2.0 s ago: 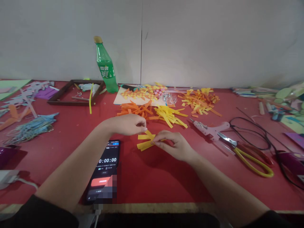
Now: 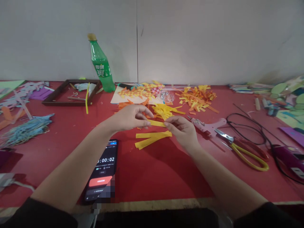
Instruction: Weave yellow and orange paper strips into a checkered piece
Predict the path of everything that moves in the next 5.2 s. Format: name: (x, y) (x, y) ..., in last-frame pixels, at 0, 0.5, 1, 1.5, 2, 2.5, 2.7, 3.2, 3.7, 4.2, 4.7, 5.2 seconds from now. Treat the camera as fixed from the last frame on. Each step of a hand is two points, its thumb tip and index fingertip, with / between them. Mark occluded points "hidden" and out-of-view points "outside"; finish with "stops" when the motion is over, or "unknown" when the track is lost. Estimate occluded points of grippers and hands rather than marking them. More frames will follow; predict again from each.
yellow paper strip: hidden hidden hidden hidden hidden (152, 135) (151, 136) (150, 133) (156, 127) stops
left hand: (151, 124)/(151, 119) (153, 122)/(153, 120) (152, 120)/(151, 120) (148, 119)/(148, 118) (152, 122)/(151, 117) (142, 136)/(143, 135) (140, 137)/(142, 137) (139, 129)/(141, 133) (115, 155)/(109, 136) (114, 152)/(107, 136) (118, 143)/(108, 134) (118, 147)/(110, 137)
right hand: (165, 123)/(166, 122) (167, 122)/(168, 120) (164, 124)/(167, 122) (171, 119)/(172, 117) (170, 119)/(172, 118) (161, 130)/(161, 127) (158, 136)/(161, 135) (160, 132)/(162, 136) (163, 128)/(164, 133) (163, 128)/(164, 134) (162, 129)/(163, 134) (161, 130)/(162, 136)

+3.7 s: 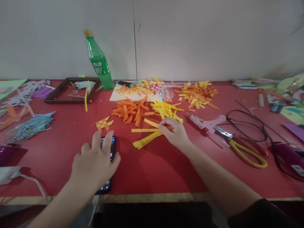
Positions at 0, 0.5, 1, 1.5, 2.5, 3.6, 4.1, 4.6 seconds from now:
yellow paper strip: (153, 124) (151, 123) (150, 123) (150, 124) (154, 144) (150, 134) (151, 128) (151, 130)
left hand: (114, 151)/(108, 132) (112, 148)/(105, 133) (116, 140)/(107, 131) (116, 143)/(109, 134) (150, 124)/(151, 124) (151, 130)/(150, 126) (152, 129)/(151, 124) (153, 133)/(151, 129)
right hand: (160, 125)/(162, 130) (160, 125)/(161, 131) (159, 126)/(160, 131) (158, 127)/(159, 132) (157, 142)/(149, 144) (153, 133)/(155, 137) (153, 129)/(159, 133) (153, 131)/(159, 132)

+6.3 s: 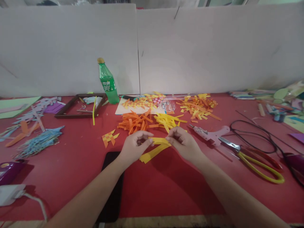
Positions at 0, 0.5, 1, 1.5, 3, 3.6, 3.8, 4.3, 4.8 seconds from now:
yellow paper strip: (159, 139) (169, 131) hidden hidden hidden hidden hidden hidden hidden
yellow paper strip: hidden hidden (155, 144) (160, 143) (164, 162) (163, 146) (157, 146) (159, 143) (161, 145)
left hand: (152, 139)/(152, 136) (148, 145)/(149, 141) (145, 144)/(147, 146) (153, 145)/(154, 146) (158, 149)/(155, 150) (155, 141)/(153, 141) (155, 142)/(152, 139) (151, 139)/(156, 139) (158, 146)/(156, 141)
right hand: (166, 137)/(170, 138) (175, 129)/(174, 131) (164, 142)/(162, 143) (168, 137)/(168, 139) (165, 156)/(160, 127) (161, 157)/(158, 161) (161, 150)/(165, 161) (161, 146)/(169, 144) (160, 149)/(165, 144)

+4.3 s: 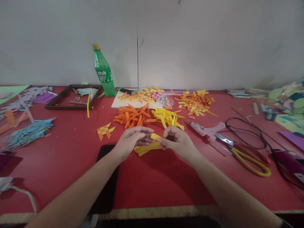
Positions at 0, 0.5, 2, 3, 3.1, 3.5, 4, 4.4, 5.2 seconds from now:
yellow paper strip: (156, 137) (157, 139) (153, 131) hidden hidden hidden hidden hidden hidden
yellow paper strip: hidden hidden hidden (153, 146) (153, 145) (153, 144) (155, 150) (154, 137) (157, 139)
left hand: (148, 133)/(153, 133) (155, 140)/(153, 135) (145, 128)/(144, 127) (150, 148)/(148, 146) (148, 146)/(148, 146) (151, 142)/(148, 144) (149, 131)/(145, 127) (151, 132)/(148, 132) (155, 139)/(151, 137)
right hand: (157, 140)/(165, 139) (157, 144)/(162, 138) (163, 133)/(163, 129) (159, 140)/(161, 140) (156, 149)/(157, 145) (158, 143)/(159, 147) (159, 152)/(151, 152) (159, 141)/(165, 148) (158, 138)/(167, 138)

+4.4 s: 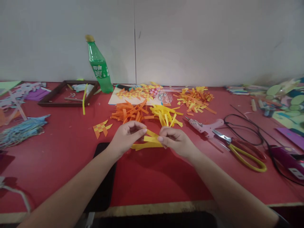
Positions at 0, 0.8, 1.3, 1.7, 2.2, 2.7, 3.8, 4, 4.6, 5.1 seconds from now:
yellow paper strip: hidden hidden hidden hidden hidden hidden (153, 144) (151, 145) (150, 132) (153, 137)
left hand: (148, 130)/(145, 129) (153, 137)/(149, 134) (148, 132)/(147, 128) (148, 131)/(145, 126) (147, 130)/(144, 127) (146, 129)/(143, 127) (147, 145)/(148, 145) (147, 145)/(149, 144) (142, 126)/(138, 123) (147, 130)/(145, 128)
right hand: (157, 138)/(163, 145) (156, 135)/(164, 135) (161, 131)/(162, 130) (159, 132)/(163, 132) (159, 132)/(163, 131) (160, 131)/(164, 131) (156, 139)/(157, 138) (152, 148)/(153, 146) (158, 135)/(154, 131) (156, 140)/(155, 144)

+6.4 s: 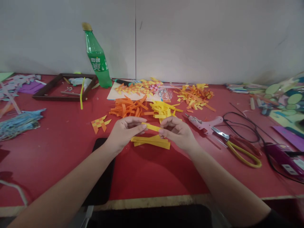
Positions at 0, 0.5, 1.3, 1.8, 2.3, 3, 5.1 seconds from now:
yellow paper strip: (153, 127) (153, 126) (164, 117) hidden hidden hidden hidden
yellow paper strip: hidden hidden hidden (152, 138) (150, 139) (149, 139) (150, 127)
pink glue gun: (205, 124) (205, 124) (205, 124) (205, 124) (205, 124) (205, 124) (234, 108)
left hand: (147, 126)/(146, 121) (146, 124)/(144, 120) (151, 134)/(147, 124) (146, 141)/(151, 138) (147, 142)/(152, 139) (147, 123)/(145, 123) (148, 126)/(144, 124)
right hand: (158, 130)/(162, 126) (160, 128)/(165, 127) (173, 116)/(171, 115) (156, 139)/(155, 135) (157, 137)/(155, 140) (156, 143)/(152, 142) (222, 114)/(221, 115)

